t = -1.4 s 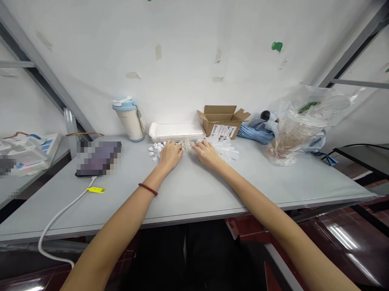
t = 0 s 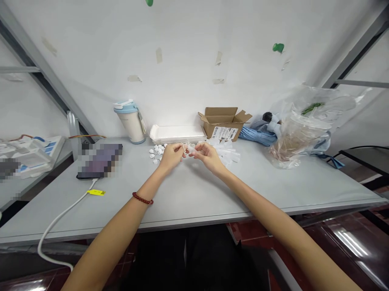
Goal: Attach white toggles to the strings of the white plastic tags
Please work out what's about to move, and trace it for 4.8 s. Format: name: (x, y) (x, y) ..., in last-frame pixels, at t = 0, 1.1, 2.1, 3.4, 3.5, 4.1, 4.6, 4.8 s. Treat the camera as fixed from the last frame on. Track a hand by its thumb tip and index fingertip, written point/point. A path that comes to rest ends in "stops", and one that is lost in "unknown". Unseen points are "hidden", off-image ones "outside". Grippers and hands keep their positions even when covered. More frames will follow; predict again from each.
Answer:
white plastic tag: (194, 151) (189, 152) (191, 158) (168, 171) (168, 171) (167, 176) stops
white plastic tag: hidden hidden hidden hidden hidden (208, 154) (202, 148) (200, 145)
small white toggle: (185, 149) (186, 151) (191, 152) (169, 166) (170, 166) hidden hidden hidden
small white toggle: hidden hidden hidden hidden hidden (192, 152) (182, 143) (183, 143)
left hand: (189, 145)/(189, 151) (191, 152)/(191, 155) (195, 164)/(197, 156) (171, 180)/(172, 166) (171, 177)/(171, 165) (186, 155)/(192, 155) (177, 146)/(184, 141) (180, 145)/(186, 141)
right hand: (192, 152)/(197, 149) (189, 156)/(189, 148) (190, 153)/(192, 156) (179, 177)/(176, 172) (181, 174)/(178, 170) (213, 156)/(208, 154) (203, 153)/(201, 147) (200, 149)/(205, 147)

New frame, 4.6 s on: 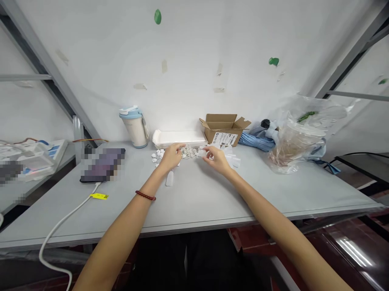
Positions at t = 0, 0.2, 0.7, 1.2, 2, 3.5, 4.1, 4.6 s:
white plastic tag: (204, 153) (202, 150) (200, 152) (199, 153) (201, 152) (182, 172) (179, 176) (179, 176)
small white toggle: (184, 148) (185, 148) (192, 150) (196, 149) (200, 148) (183, 166) hidden hidden
left hand: (179, 151)/(186, 146) (182, 149)/(188, 145) (189, 153)/(195, 149) (193, 154)/(200, 149) (194, 155)/(202, 150) (183, 179)/(183, 168) (180, 186)/(182, 173) (180, 184)/(182, 172)
right hand: (204, 158)/(202, 152) (201, 154)/(206, 151) (200, 153)/(206, 153) (198, 156)/(203, 152) (199, 154)/(201, 149) (186, 174)/(185, 171) (182, 183)/(181, 174) (182, 184)/(181, 174)

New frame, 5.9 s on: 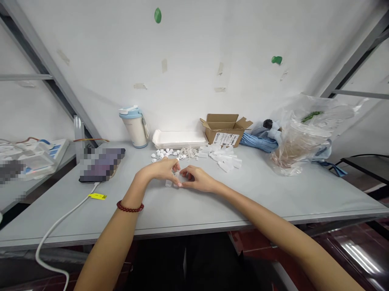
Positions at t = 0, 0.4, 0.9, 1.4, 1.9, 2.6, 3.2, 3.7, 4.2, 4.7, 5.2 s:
white plastic tag: hidden hidden hidden hidden hidden hidden (204, 153) (200, 152) (197, 156) stops
small white toggle: hidden hidden hidden hidden hidden (192, 151) (185, 145) (190, 151) (191, 151) (191, 152) (194, 152)
left hand: (181, 182)/(179, 171) (172, 158)/(177, 156) (174, 159)/(177, 157) (171, 148)/(174, 146) (179, 154)/(183, 155) (187, 158)/(193, 157) (181, 153)/(187, 142) (187, 153)/(191, 153) (190, 152)/(193, 153) (190, 152)/(192, 152) (192, 155)/(197, 154)
right hand: (180, 186)/(180, 177) (180, 187)/(180, 177) (178, 189)/(180, 174) (179, 188)/(179, 174) (178, 187)/(179, 174) (206, 158)/(203, 155) (206, 159)/(204, 159) (202, 157)/(202, 152) (197, 160)/(195, 157) (195, 163)/(192, 159) (197, 160)/(195, 152)

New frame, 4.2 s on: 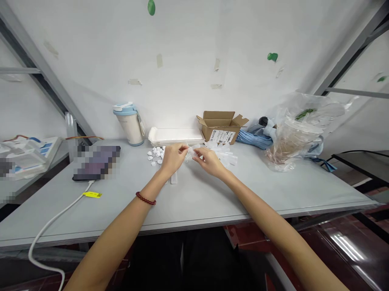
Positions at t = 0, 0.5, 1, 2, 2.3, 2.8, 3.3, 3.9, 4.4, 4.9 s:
white plastic tag: (193, 153) (191, 154) (193, 152) (195, 153) (195, 154) (191, 159) (184, 172) (181, 174) stops
left hand: (186, 150)/(189, 150) (186, 150)/(188, 150) (188, 152)/(193, 151) (193, 156)/(196, 149) (191, 155)/(197, 151) (195, 167)/(194, 157) (187, 181)/(185, 171) (183, 181)/(181, 171) (182, 181)/(181, 171) (176, 150)/(175, 156)
right hand: (194, 158)/(192, 154) (192, 160)/(189, 157) (194, 157)/(192, 150) (193, 155)/(194, 151) (193, 154)/(195, 151) (192, 161)/(192, 159) (188, 171)/(185, 174) (185, 175)/(183, 175) stops

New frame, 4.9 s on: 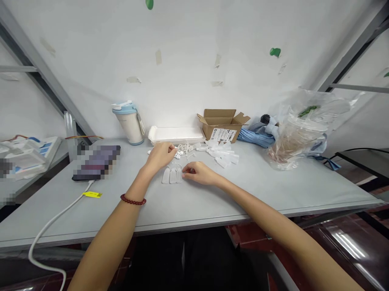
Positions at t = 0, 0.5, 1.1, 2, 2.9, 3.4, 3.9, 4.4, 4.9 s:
left hand: (177, 149)/(175, 155) (177, 179)/(177, 165) (178, 185)/(176, 169) (179, 179)/(178, 167) (176, 174)/(178, 166) (173, 181)/(176, 168) (165, 185)/(167, 169) (171, 178)/(166, 169) (189, 154)/(195, 154)
right hand: (183, 176)/(182, 174) (184, 172)/(182, 169) (180, 177)/(179, 166) (178, 185)/(178, 168) (179, 184)/(179, 168) (178, 187)/(178, 168) (178, 185)/(177, 168) (178, 187)/(177, 168) (210, 150)/(207, 146)

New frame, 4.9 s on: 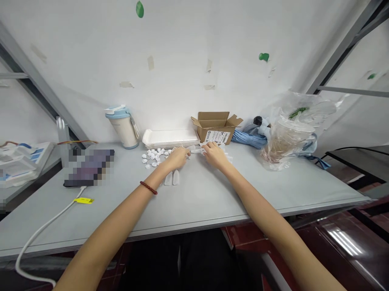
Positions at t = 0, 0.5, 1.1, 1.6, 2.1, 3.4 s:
white plastic tag: hidden (209, 152) (206, 149) (187, 155) (187, 155) (181, 170)
white plastic tag: hidden hidden (205, 157) (189, 163) (188, 187) (188, 187)
small white toggle: (188, 152) (180, 144) (174, 149) (181, 150) (183, 152) (182, 163)
left hand: (184, 157)/(190, 157) (180, 145)/(182, 145) (178, 150)/(174, 148) (184, 152)/(184, 155) (184, 153)/(186, 154) (182, 177)/(185, 167)
right hand: (205, 153)/(202, 149) (217, 151)/(209, 147) (206, 152)/(205, 148) (185, 160)/(184, 157) (186, 159)/(184, 151) (184, 168)/(185, 171)

